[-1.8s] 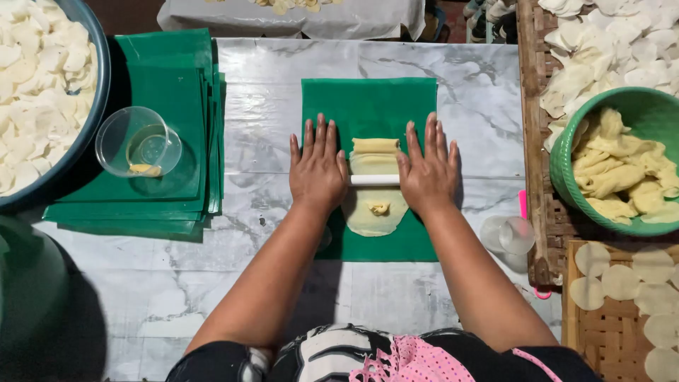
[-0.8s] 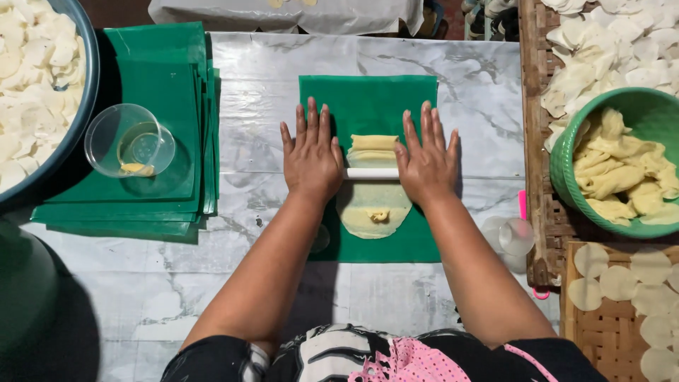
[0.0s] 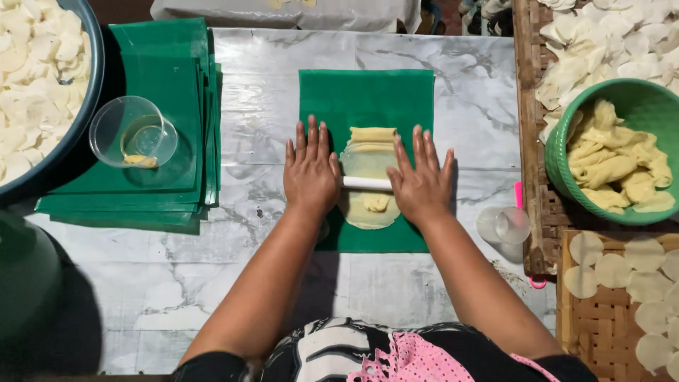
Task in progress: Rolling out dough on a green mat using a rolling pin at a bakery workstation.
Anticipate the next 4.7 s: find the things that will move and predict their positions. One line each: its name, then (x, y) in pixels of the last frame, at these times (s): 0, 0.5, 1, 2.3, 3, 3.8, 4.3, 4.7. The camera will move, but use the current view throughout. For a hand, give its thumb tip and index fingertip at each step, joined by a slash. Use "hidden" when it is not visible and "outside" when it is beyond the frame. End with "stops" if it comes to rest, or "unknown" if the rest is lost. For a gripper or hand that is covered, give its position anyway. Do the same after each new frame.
white rolling pin: (370, 184) (372, 207) (370, 176) (373, 207) (374, 223) (366, 238) (367, 204) (368, 223)
sheet of pale yellow dough: (371, 175) (373, 180) (371, 186) stops
left hand: (335, 155)/(324, 125) (335, 206)/(325, 174) (333, 146)/(321, 118) (339, 183)/(328, 152) (342, 223)/(330, 192) (329, 241)/(329, 215) (333, 173)/(323, 144) (337, 225)/(329, 193)
right hand: (388, 169)/(397, 140) (394, 219)/(406, 187) (387, 157)/(398, 124) (395, 189)/(410, 158) (396, 225)/(408, 196) (395, 246)/(402, 219) (385, 170)/(403, 138) (389, 210)/(402, 181)

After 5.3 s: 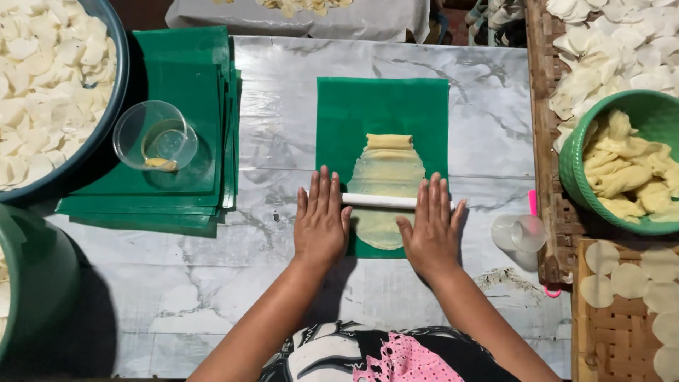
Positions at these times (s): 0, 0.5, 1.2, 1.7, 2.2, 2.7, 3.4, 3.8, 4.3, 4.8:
white rolling pin: (383, 202) (379, 165) (431, 210) (408, 137) (386, 153) (383, 160) (383, 150) (382, 154) (385, 177) (381, 206)
left hand: (351, 207)/(335, 176) (348, 125)/(330, 100) (373, 156)/(396, 124) (358, 174)/(377, 162) (353, 130)/(341, 108) (353, 125)/(339, 100) (352, 102)/(335, 76) (349, 126)/(332, 101) (341, 146)/(326, 118) (349, 203)/(336, 171)
right hand: (397, 216)/(423, 182) (394, 126)/(414, 94) (480, 254)/(466, 229) (450, 174)/(448, 152) (402, 137)/(417, 110) (401, 129)/(420, 101) (403, 107)/(427, 80) (400, 130)/(433, 101) (422, 148)/(442, 122) (402, 212)/(428, 180)

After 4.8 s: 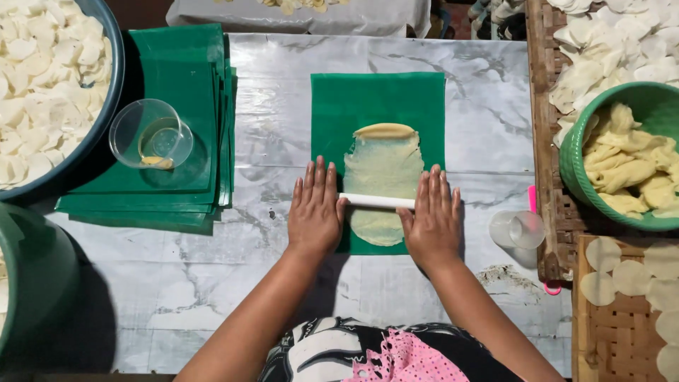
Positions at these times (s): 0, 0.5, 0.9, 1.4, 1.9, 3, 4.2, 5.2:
white rolling pin: (378, 202) (379, 173) (381, 160) (379, 140) (380, 171) (378, 206) (378, 244) (386, 125)
left hand: (345, 199)/(332, 166) (346, 142)/(332, 114) (338, 113)/(326, 84) (342, 108)/(329, 82) (344, 167)/(332, 137) (340, 169)/(323, 135) (345, 247)/(340, 212) (342, 126)/(353, 107)
right hand: (399, 208)/(425, 175) (402, 145)/(422, 113) (422, 117)/(441, 88) (402, 109)/(427, 83) (403, 179)/(424, 148) (412, 179)/(434, 150) (404, 249)/(416, 217) (412, 135)/(427, 101)

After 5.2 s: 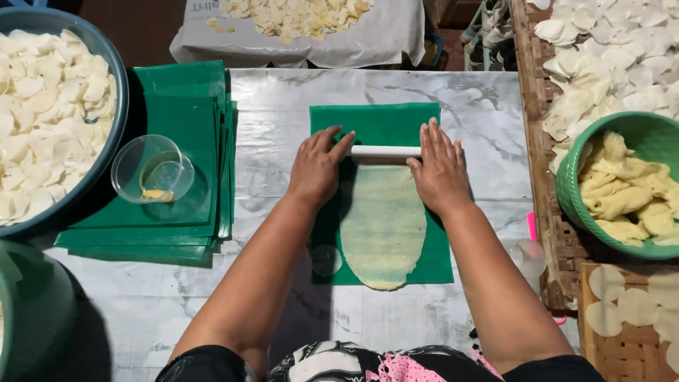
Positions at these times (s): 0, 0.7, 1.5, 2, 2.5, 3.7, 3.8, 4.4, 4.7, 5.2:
white rolling pin: (385, 152) (382, 154) (381, 159) (377, 168) (379, 162) (379, 173) (378, 173) (381, 179) (446, 143) (451, 115)
left hand: (341, 153)/(352, 135) (354, 153)/(345, 126) (351, 166)/(344, 138) (347, 159)/(336, 133) (349, 144)/(337, 119) (349, 165)/(338, 136) (348, 166)/(338, 137) (351, 155)/(345, 132) (359, 134)/(368, 112) (376, 184)/(390, 155)
right hand: (411, 162)/(424, 128) (400, 158)/(425, 127) (400, 170)/(425, 140) (402, 158)/(422, 131) (403, 144)/(422, 116) (400, 171)/(418, 141) (397, 177)/(421, 147) (399, 195)/(398, 174) (458, 195)/(470, 175) (469, 170)/(481, 148)

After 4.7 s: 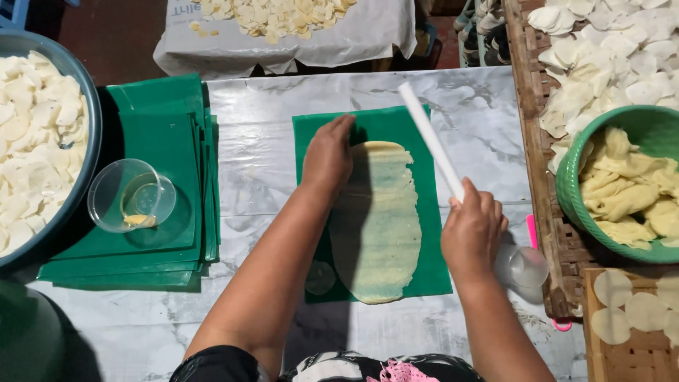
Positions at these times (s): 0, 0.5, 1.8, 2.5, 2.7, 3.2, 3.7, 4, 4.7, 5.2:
white rolling pin: (437, 149) (441, 119) (372, 164) (380, 171) (384, 151) (388, 171) (398, 255) (399, 253) (374, 215) (364, 181)
left hand: (346, 142)/(354, 118) (367, 194)/(380, 163) (339, 163)/(327, 135) (347, 170)/(337, 139) (357, 131)/(345, 105) (355, 162)/(355, 136) (364, 249)/(368, 225) (361, 247)/(365, 224) (319, 216)/(335, 200) (338, 153)/(326, 127)
right hand: (452, 203)/(464, 181) (463, 176)/(474, 154) (396, 163)/(409, 132) (400, 183)/(423, 152) (406, 135)/(433, 114) (409, 184)/(417, 169) (424, 269)/(433, 241) (425, 268)/(432, 242) (410, 228)/(409, 210) (390, 156)/(414, 131)

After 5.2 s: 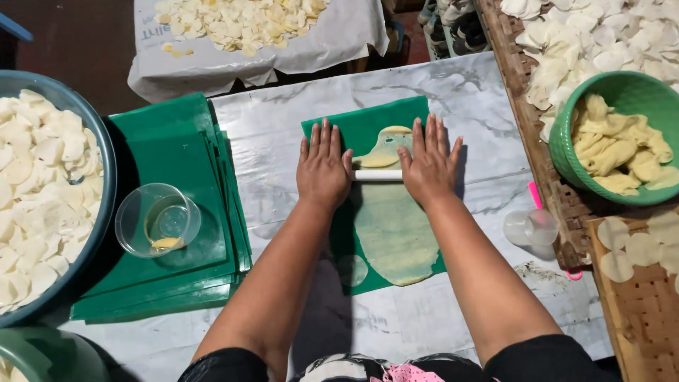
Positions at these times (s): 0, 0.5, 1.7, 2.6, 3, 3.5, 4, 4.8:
white rolling pin: (379, 174) (380, 204) (376, 173) (375, 151) (374, 154) (370, 142) (378, 156) (375, 153)
left hand: (352, 151)/(335, 128) (343, 203)/(338, 179) (346, 163)/(334, 137) (340, 134)/(328, 109) (342, 148)/(326, 122) (340, 125)/(322, 99) (348, 156)/(336, 130) (346, 141)/(334, 114)
right hand: (400, 148)/(417, 122) (404, 216)/(398, 199) (397, 183)/(395, 163) (392, 160)/(393, 132) (385, 167)/(401, 130) (382, 129)/(397, 99) (387, 162)/(412, 127) (394, 120)/(410, 90)

